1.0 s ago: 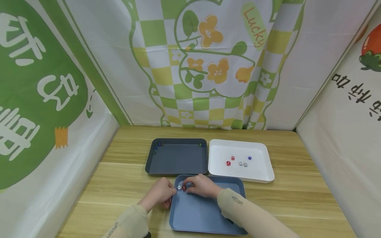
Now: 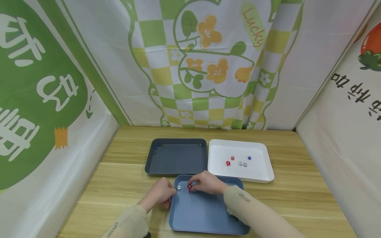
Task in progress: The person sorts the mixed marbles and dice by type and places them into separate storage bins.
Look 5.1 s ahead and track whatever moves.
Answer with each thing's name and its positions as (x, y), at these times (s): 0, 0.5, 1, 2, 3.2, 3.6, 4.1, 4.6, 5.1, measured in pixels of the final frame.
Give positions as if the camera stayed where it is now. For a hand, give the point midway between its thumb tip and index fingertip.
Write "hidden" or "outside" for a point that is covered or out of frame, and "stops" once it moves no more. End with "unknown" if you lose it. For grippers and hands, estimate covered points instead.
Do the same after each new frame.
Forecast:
red die: (190, 187) (201, 173) (213, 161) (227, 155) (228, 158) stops
right hand: (184, 186) (195, 172) (207, 162) (221, 155) (223, 155) (213, 153) (195, 162) (184, 178) (179, 186)

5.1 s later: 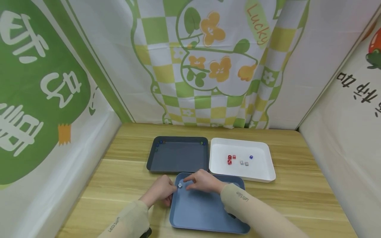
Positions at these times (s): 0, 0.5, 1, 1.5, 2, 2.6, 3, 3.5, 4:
white die: (180, 185) (180, 185) (179, 188) (183, 185) (199, 168) (226, 150) (239, 150) (241, 152) (242, 156)
right hand: (180, 184) (177, 187) (174, 186) (178, 184) (193, 167) (219, 150) (232, 149) (234, 151) (236, 156)

